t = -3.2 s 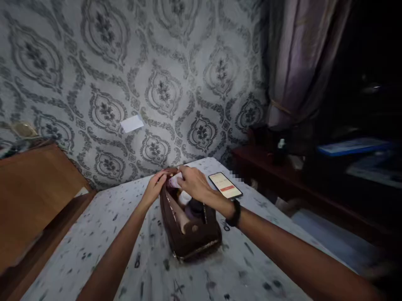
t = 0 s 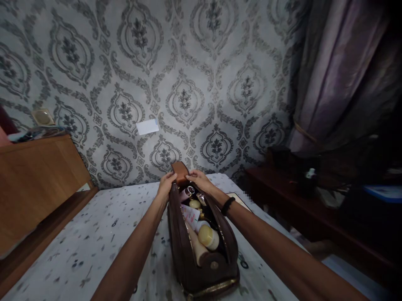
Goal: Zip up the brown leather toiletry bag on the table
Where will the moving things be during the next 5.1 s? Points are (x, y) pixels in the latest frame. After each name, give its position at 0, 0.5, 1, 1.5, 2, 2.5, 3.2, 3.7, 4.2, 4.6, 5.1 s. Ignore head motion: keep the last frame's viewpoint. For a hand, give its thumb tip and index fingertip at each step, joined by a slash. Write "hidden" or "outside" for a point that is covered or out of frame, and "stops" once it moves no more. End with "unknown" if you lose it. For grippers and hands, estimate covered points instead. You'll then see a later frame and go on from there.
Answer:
right hand: (184, 172)/(183, 170) (185, 174)/(186, 175) (189, 183)/(187, 182) (191, 187)/(187, 185) (190, 190)/(186, 187) (192, 196)/(186, 188) (205, 222)/(198, 201) (216, 229)/(205, 208) (219, 247)/(210, 213) (214, 258)/(209, 215) (222, 262)/(211, 215)

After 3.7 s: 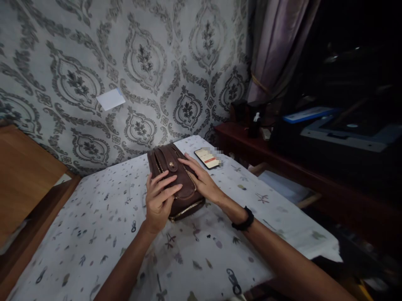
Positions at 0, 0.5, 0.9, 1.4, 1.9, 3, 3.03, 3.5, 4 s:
left hand: (170, 189)/(182, 187) (171, 189)/(180, 184) (170, 190)/(180, 186) (172, 195)/(184, 192) (178, 197)/(185, 190) (163, 170)/(151, 155) (162, 167)/(149, 153) (156, 153)/(151, 149) (157, 146)/(155, 153)
right hand: (185, 170)/(177, 159) (186, 180)/(180, 162) (183, 187)/(180, 163) (187, 186)/(181, 162) (191, 180)/(182, 163) (181, 161)/(181, 148) (179, 158)/(179, 147) (168, 152)/(168, 144) (163, 148)/(162, 146)

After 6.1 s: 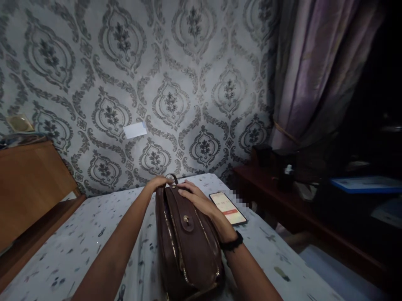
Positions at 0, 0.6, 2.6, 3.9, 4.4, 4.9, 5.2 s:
left hand: (173, 180)/(170, 183) (176, 187)/(175, 186) (178, 181)/(174, 182) (163, 184)/(161, 187) (161, 181)/(162, 184) stops
right hand: (178, 191)/(174, 186) (179, 191)/(174, 186) (160, 235)/(170, 203) stops

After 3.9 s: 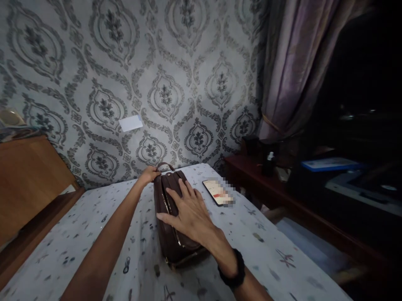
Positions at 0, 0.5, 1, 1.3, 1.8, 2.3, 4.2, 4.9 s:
right hand: (158, 215)/(168, 189) (158, 216)/(168, 189) (158, 215)/(168, 189) (159, 215)/(168, 188) (166, 225)/(173, 194) (163, 225)/(172, 193) (164, 227)/(171, 195) (179, 214)/(180, 197)

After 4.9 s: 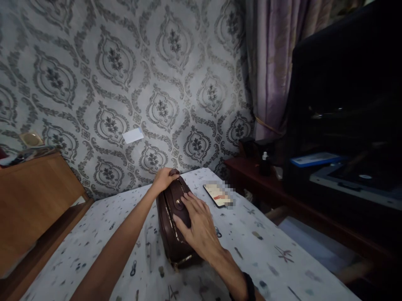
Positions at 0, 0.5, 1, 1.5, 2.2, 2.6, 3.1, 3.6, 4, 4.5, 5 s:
left hand: (178, 175)/(174, 180) (180, 178)/(174, 183) (182, 181)/(177, 187) (168, 182)/(169, 178) (161, 184)/(160, 188) (164, 185)/(165, 186) (165, 187)/(167, 189) (181, 185)/(180, 184) (182, 183)/(178, 185) (182, 184)/(178, 187) (186, 189)/(179, 191)
right hand: (177, 214)/(178, 198) (178, 215)/(180, 198) (178, 216)/(180, 197) (180, 214)/(178, 196) (173, 224)/(175, 200) (173, 223)/(174, 200) (176, 217)/(177, 196) (183, 213)/(182, 200) (181, 215)/(179, 203) stops

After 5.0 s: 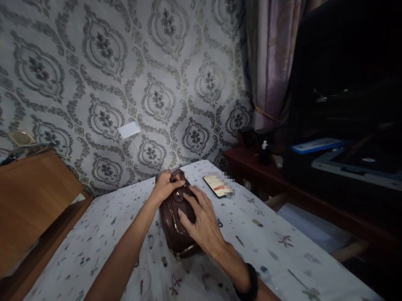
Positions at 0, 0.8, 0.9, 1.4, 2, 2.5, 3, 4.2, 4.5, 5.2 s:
left hand: (186, 182)/(179, 184) (164, 187)/(163, 189) (164, 186)/(163, 188) (163, 185)/(163, 191) (167, 190)/(168, 195) (164, 187)/(164, 172) (183, 184)/(184, 184) (187, 188)/(188, 195) (186, 188)/(187, 194) (187, 184)/(187, 189)
right hand: (183, 208)/(181, 194) (178, 215)/(175, 198) (178, 215)/(174, 199) (177, 215)/(174, 199) (180, 215)/(174, 200) (186, 215)/(186, 199) (193, 216)/(186, 205) (188, 220)/(183, 207) (192, 210)/(201, 192) (189, 211)/(198, 193)

